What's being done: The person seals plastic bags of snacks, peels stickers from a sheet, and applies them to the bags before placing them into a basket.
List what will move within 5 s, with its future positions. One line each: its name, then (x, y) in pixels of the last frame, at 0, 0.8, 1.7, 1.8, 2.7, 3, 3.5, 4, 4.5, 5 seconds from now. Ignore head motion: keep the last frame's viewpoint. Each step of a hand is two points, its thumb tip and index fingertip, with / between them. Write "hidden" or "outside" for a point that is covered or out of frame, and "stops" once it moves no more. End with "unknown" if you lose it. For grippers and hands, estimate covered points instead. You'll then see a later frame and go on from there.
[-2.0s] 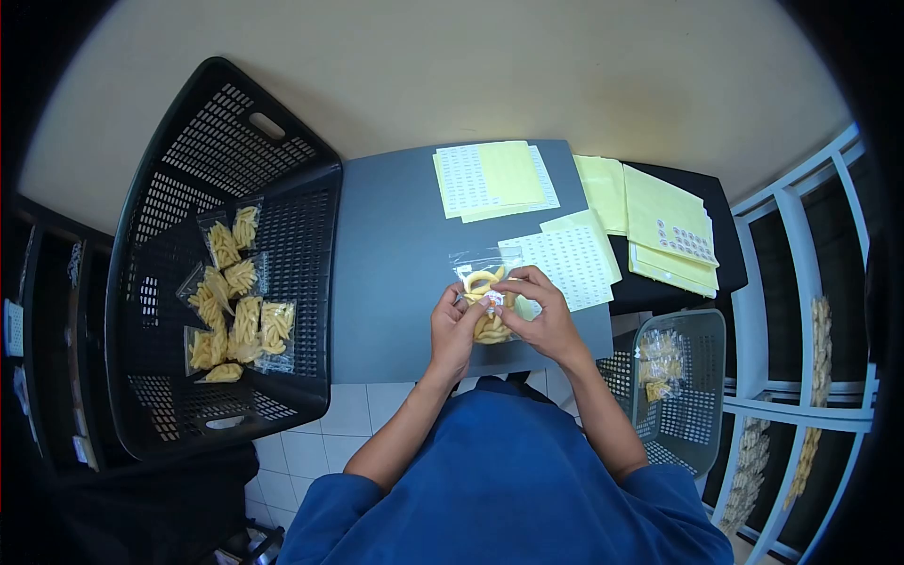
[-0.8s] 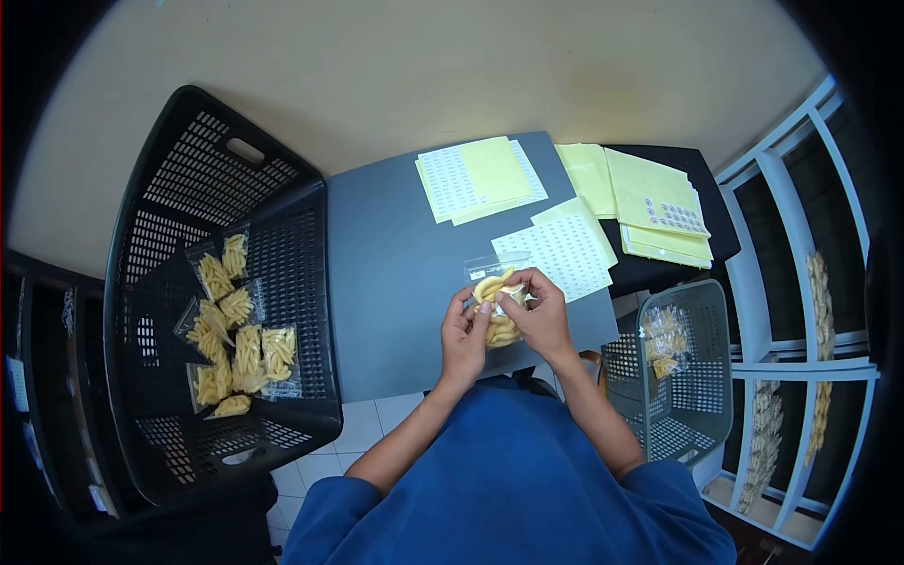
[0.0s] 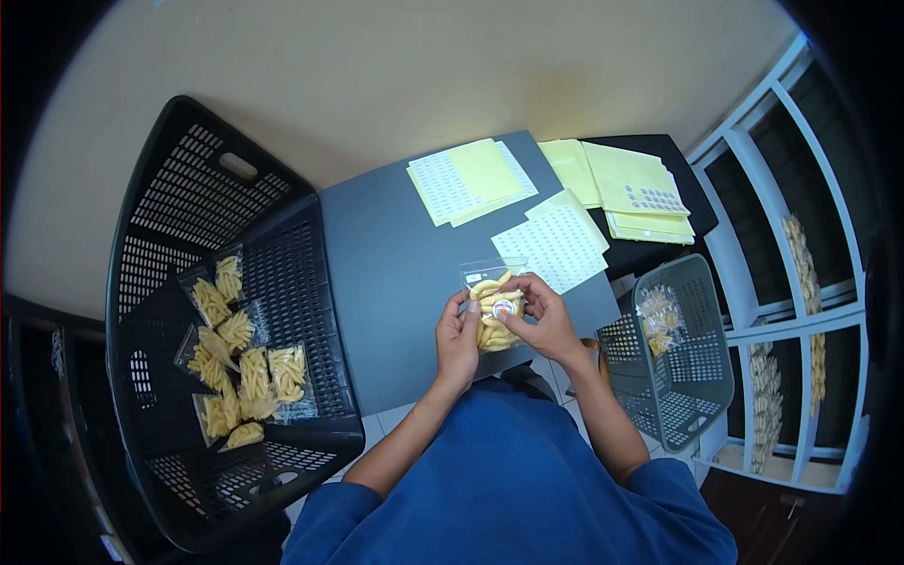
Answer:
clear bag of curved yellow snacks: (496, 308) (667, 325) (649, 354) (650, 353) hidden hidden hidden hidden hidden hidden
clear zip bag of yellow snack sticks: hidden hidden hidden hidden hidden hidden hidden (241, 356) (233, 357) (405, 277)
clear bag of yellow snack sticks: (288, 376) (288, 376) (288, 376) (288, 376) (288, 376) (288, 376) (290, 352) (289, 267) stops
clear bag of yellow snack sticks: (254, 379) (254, 379) (254, 379) (254, 379) (254, 379) (254, 379) (249, 358) (262, 292) stops
clear bag of yellow snack sticks: (244, 435) (244, 435) (244, 435) (244, 435) (244, 435) (244, 435) (244, 435) (254, 435) (279, 410) (279, 410)
left hand: (473, 302)/(477, 290) (661, 316)/(658, 309) (659, 334)/(662, 331) (660, 332)/(664, 328) (495, 314)/(494, 303) (413, 355)/(407, 345) (423, 363)/(418, 347) (423, 356)/(417, 343) (421, 355)/(410, 339) (375, 316)/(360, 304)
right hand: (501, 314)/(505, 290) (667, 333)/(671, 315) (653, 359)/(655, 363) (656, 358)/(658, 364) (553, 251)/(558, 250) (324, 342)/(320, 333) (278, 411)/(262, 411) (280, 437)/(244, 433) (262, 352)/(254, 354) (411, 239)/(410, 222)

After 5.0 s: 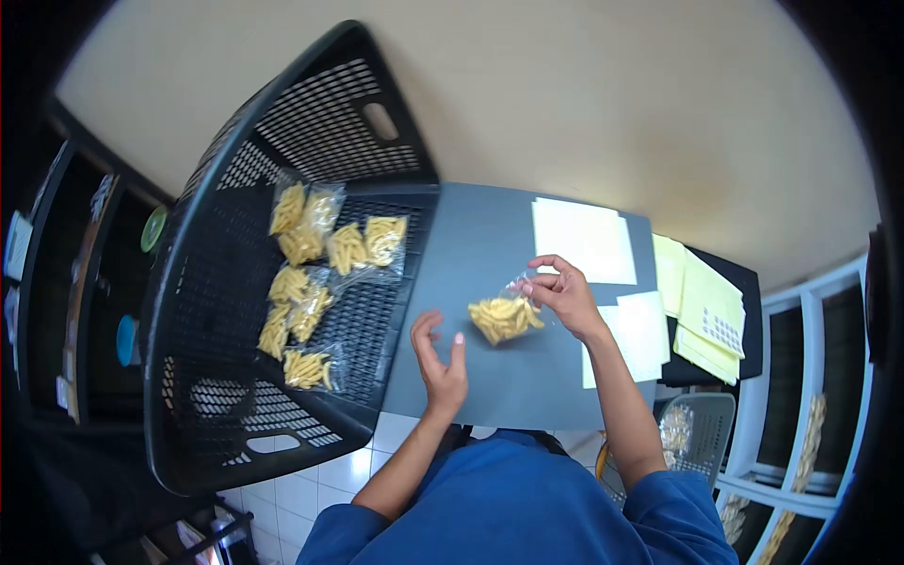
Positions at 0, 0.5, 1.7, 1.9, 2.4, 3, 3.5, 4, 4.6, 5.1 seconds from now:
clear zip bag of yellow snack sticks: (504, 315) (576, 373) (570, 389) (578, 394) (575, 394) (572, 394) (559, 402) (572, 397) (612, 405) (702, 361)
left hand: (458, 336)/(450, 318) (568, 362)/(562, 349) (560, 365)/(559, 362) (568, 366)/(567, 362) (566, 366)/(565, 366) (566, 353)/(566, 355) (555, 363)/(555, 367) (562, 361)/(562, 369) (614, 375)/(611, 377) (716, 342)/(704, 341)
right hand: (526, 284)/(530, 266) (596, 348)/(594, 345) (574, 372)/(574, 371) (582, 370)/(578, 366) (588, 371)/(586, 371) (600, 365)/(597, 365) (578, 376)/(578, 380) (595, 371)/(597, 382) (721, 341)/(721, 341) (729, 327)/(729, 325)

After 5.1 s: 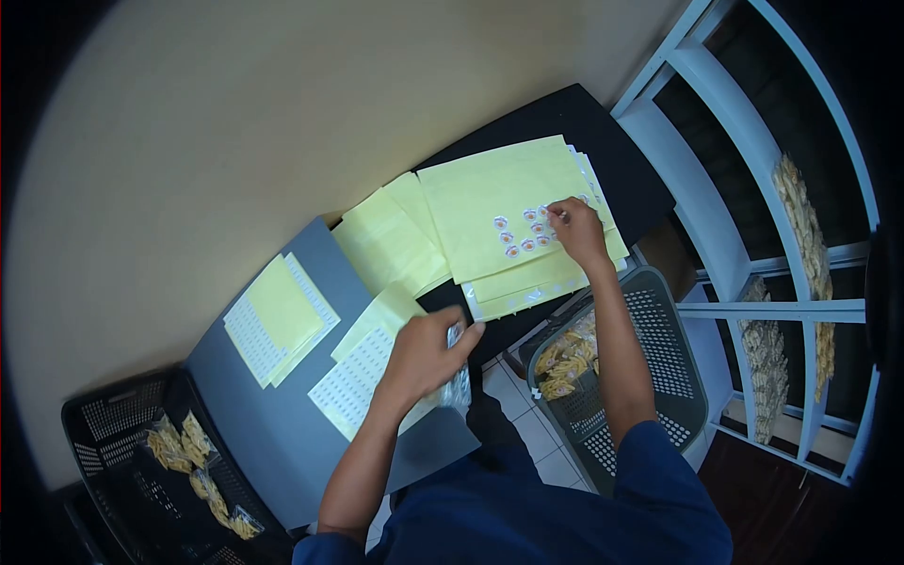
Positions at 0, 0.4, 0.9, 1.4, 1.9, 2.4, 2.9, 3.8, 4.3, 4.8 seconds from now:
clear zip bag of yellow snack sticks: (452, 384) (448, 246) (448, 241) (447, 240) (446, 238) (446, 237) (468, 236) (296, 438) (297, 468) (293, 479)
round pink and white sticker: hidden hidden (529, 212) (530, 214) (534, 210) (539, 204) (545, 197) (316, 418) (291, 488) (292, 486)
left hand: (475, 327)/(457, 336) (500, 232)/(507, 218) (505, 232)/(518, 206) (505, 232)/(518, 206) (504, 230)/(520, 206) (507, 232)/(518, 206) (496, 197)/(506, 157) (285, 443)/(296, 436) (284, 470)/(300, 469) (288, 474)/(303, 475)
right hand: (551, 216)/(552, 211) (532, 216)/(535, 211) (533, 213)/(537, 209) (538, 218)/(535, 211) (545, 221)/(540, 214) (548, 223)/(543, 218) (543, 209)/(556, 190) (316, 456)/(323, 422) (291, 493)/(299, 484) (294, 488)/(297, 481)

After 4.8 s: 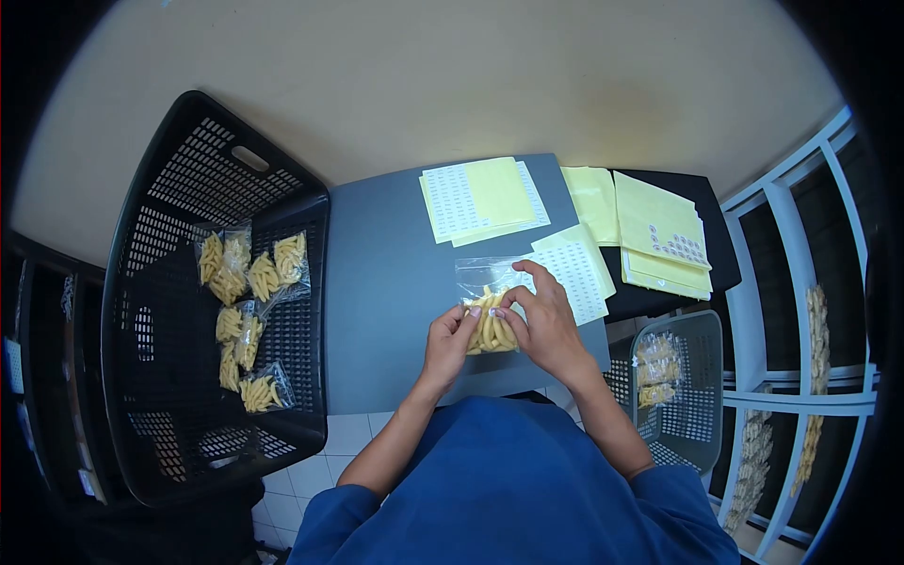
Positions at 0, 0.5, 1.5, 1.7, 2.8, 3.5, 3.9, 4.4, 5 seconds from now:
clear zip bag of yellow snack sticks: (489, 311) (488, 311) (492, 314) (491, 315) (498, 315) (497, 315) (497, 315) (454, 315) (432, 294)
round pink and white sticker: (494, 312) (490, 312) (497, 315) (498, 314) (503, 323) (503, 322) (500, 322) (452, 323) (434, 295)
left hand: (476, 307)/(487, 317) (476, 310)/(488, 318) (489, 323)/(493, 310) (491, 321)/(492, 312) (489, 314)/(495, 312) (487, 317)/(496, 315) (478, 312)/(494, 313) (435, 306)/(435, 300) (507, 292)/(491, 264)
right hand: (501, 312)/(511, 305) (498, 310)/(507, 302) (505, 323)/(499, 305) (506, 324)/(504, 298) (510, 310)/(536, 277) (505, 313)/(536, 276) (501, 324)/(533, 276) (550, 316)/(557, 304) (567, 282)/(593, 270)

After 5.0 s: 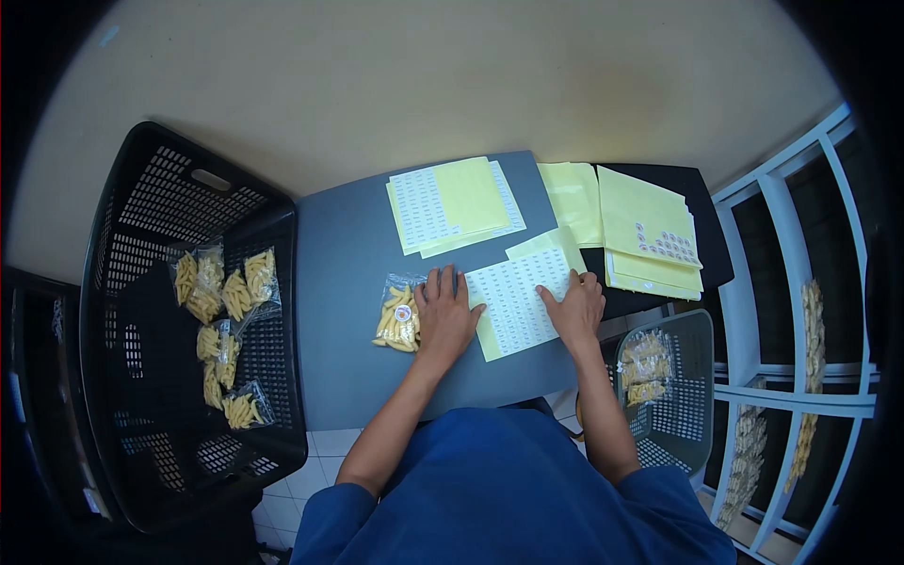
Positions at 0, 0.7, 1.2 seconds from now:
left hand: (479, 306)/(461, 277) (468, 287)/(459, 274) (459, 292)/(462, 287)
right hand: (544, 291)/(572, 277) (554, 283)/(572, 268) (477, 295)/(478, 285)

